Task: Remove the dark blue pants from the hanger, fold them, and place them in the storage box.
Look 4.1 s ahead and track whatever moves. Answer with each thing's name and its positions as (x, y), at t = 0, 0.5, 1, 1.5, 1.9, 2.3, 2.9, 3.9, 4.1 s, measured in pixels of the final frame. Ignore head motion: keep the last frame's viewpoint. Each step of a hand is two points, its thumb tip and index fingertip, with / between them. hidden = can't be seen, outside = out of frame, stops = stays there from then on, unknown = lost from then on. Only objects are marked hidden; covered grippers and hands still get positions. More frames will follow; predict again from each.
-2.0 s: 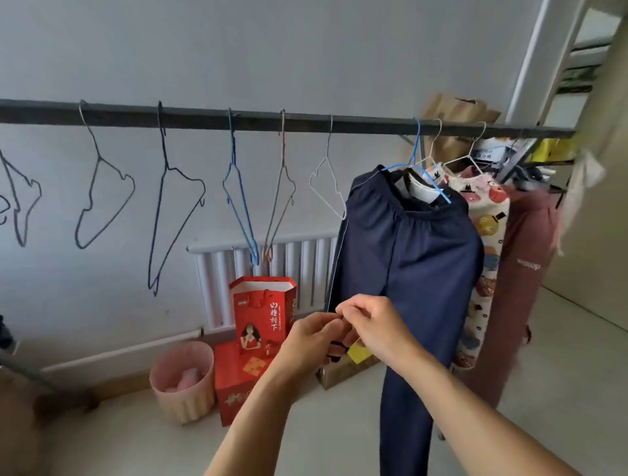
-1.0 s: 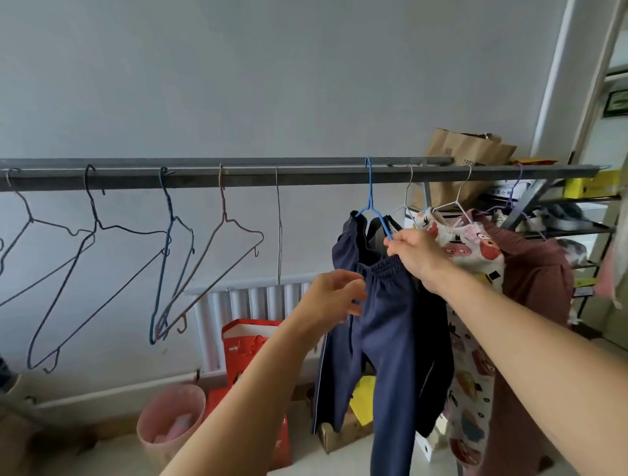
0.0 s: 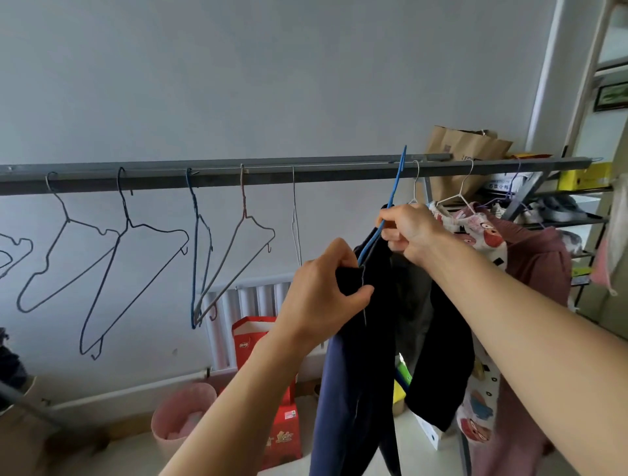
dark blue pants: (355, 368) (351, 381) (304, 394) (277, 396) (282, 378) (290, 394) (250, 435) (233, 401) (227, 399)
bright blue hanger: (385, 221) (391, 248) (358, 227) (305, 248) stops
left hand: (368, 285)/(351, 274) (352, 308)/(339, 316) (306, 303)/(307, 312) (279, 289)/(275, 302) (212, 387)/(221, 333) (152, 381)/(149, 389) (110, 319)/(112, 323) (180, 264)/(189, 254) (218, 306)/(206, 259)
right hand: (382, 220)/(381, 222) (391, 222)/(385, 219) (381, 214)/(362, 216) (275, 267)/(288, 259) (259, 269)/(256, 271) (294, 253)/(277, 252) (304, 289)/(303, 293) (217, 280)/(219, 267) (212, 256)/(206, 250)

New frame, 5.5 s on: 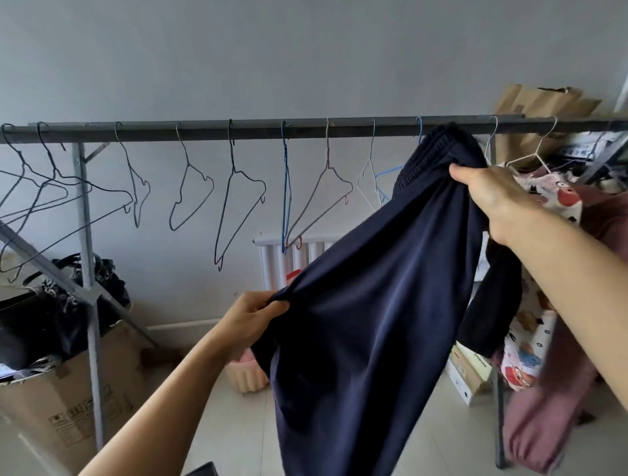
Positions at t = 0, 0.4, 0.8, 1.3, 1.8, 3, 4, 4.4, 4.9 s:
dark blue pants: (378, 309) (358, 312) (331, 339) (335, 348) (329, 329) (335, 329) (318, 397) (372, 340) (396, 347)
left hand: (283, 306)/(294, 310) (273, 272)/(279, 282) (266, 248)/(282, 255) (260, 265)/(268, 257) (289, 252)/(300, 246) (269, 253)/(278, 241) (336, 231)/(336, 246) (301, 316)/(292, 321) (331, 330)/(338, 315)
right hand: (445, 164)/(445, 171) (474, 170)/(440, 189) (411, 253)/(398, 258) (375, 254)/(368, 253) (372, 242)/(364, 230) (397, 241)/(389, 232) (330, 283)/(330, 281) (382, 240)/(368, 252) (434, 216)/(412, 220)

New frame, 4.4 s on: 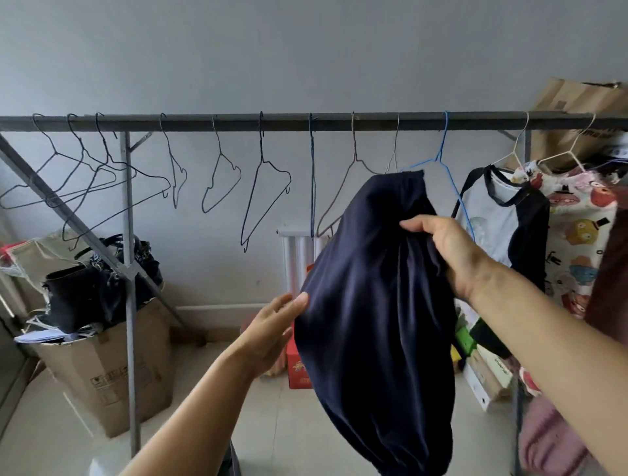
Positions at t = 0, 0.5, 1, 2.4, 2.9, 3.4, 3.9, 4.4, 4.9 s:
dark blue pants: (381, 319) (402, 324) (402, 309) (339, 347) (338, 351) (333, 360) (336, 309) (354, 317) (357, 343)
left hand: (316, 292)/(308, 301) (342, 302)/(350, 293) (315, 223)/(333, 224) (285, 254)/(289, 263) (297, 265)/(304, 276) (286, 296)/(281, 296) (277, 226)/(278, 235) (299, 258)/(312, 270) (311, 280)/(294, 272)
right hand: (396, 225)/(381, 236) (447, 205)/(425, 208) (441, 209)/(433, 219) (392, 261)/(398, 246) (397, 267)/(382, 263) (394, 288)/(393, 289) (398, 222)/(398, 222) (465, 220)/(390, 244) (384, 258)/(391, 265)

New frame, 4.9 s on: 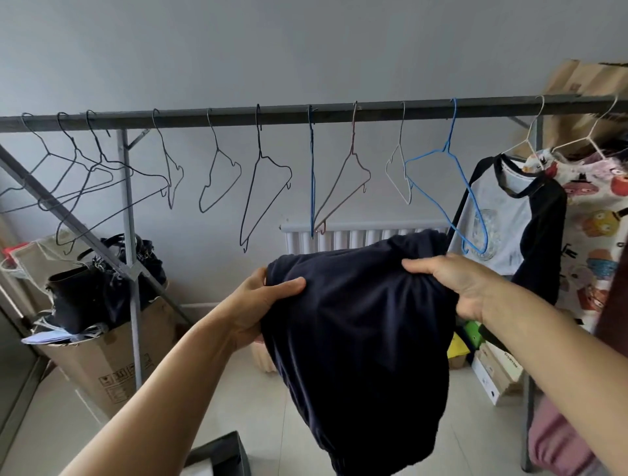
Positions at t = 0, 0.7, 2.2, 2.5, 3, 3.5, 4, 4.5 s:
dark blue pants: (363, 348) (376, 332) (379, 310) (347, 310) (338, 327) (342, 326) (335, 308) (328, 311)
left hand: (313, 284)/(295, 274) (330, 320)/(316, 263) (335, 275)/(337, 290) (315, 255)/(339, 265) (277, 287)/(317, 278) (299, 302)/(321, 270) (329, 230)/(322, 262) (330, 257)/(320, 254)
right hand: (391, 258)/(398, 265) (408, 243)/(399, 239) (369, 264)/(388, 263) (310, 304)/(322, 260) (338, 266)/(349, 251) (346, 279)/(337, 254) (333, 299)/(317, 287) (318, 303)/(304, 291)

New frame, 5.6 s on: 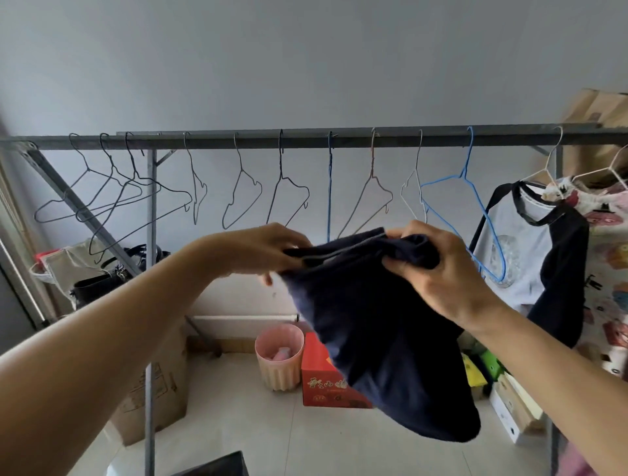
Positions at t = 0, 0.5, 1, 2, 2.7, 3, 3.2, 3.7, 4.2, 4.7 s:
dark blue pants: (388, 329) (384, 282) (338, 300) (343, 367) (196, 371) (114, 382) (79, 398) (72, 425) (84, 432) (89, 440)
left hand: (311, 271)/(319, 272) (339, 318)/(337, 300) (297, 295)/(291, 275) (288, 291)/(265, 265) (133, 385)/(157, 398) (14, 364)/(96, 374) (43, 401)/(65, 376) (20, 411)/(44, 410) (57, 424)/(67, 420) (65, 411)/(76, 419)
right hand: (377, 261)/(384, 253) (435, 219)/(438, 211) (403, 290)/(393, 275) (363, 346)/(344, 323) (205, 359)/(199, 341) (138, 375)/(137, 351) (84, 364)/(115, 351) (127, 316)/(139, 339) (93, 352)/(95, 371) (97, 361)/(103, 363)

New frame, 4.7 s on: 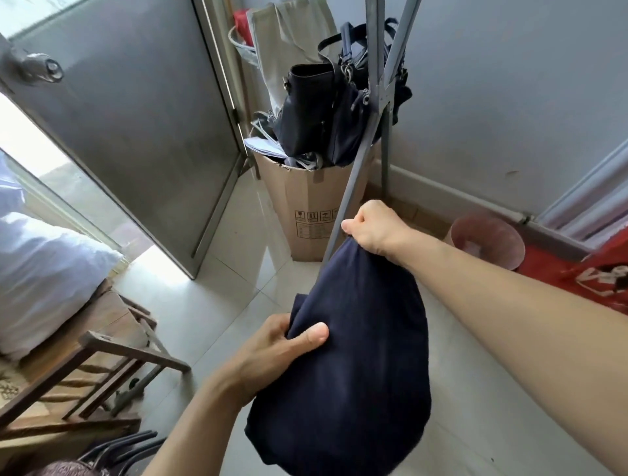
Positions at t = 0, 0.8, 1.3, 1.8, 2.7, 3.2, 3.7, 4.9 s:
left hand: (331, 324)/(337, 333) (319, 336)/(332, 348) (332, 366)/(323, 352) (337, 378)/(338, 349) (332, 371)/(336, 348) (340, 386)/(339, 343) (339, 382)/(344, 354) (351, 390)/(351, 385)
right hand: (341, 222)/(354, 233) (364, 352)/(365, 338) (348, 376)/(347, 367) (363, 376)/(365, 361) (336, 351)/(333, 335) (347, 351)/(349, 328) (350, 386)/(355, 352) (373, 388)/(374, 375)

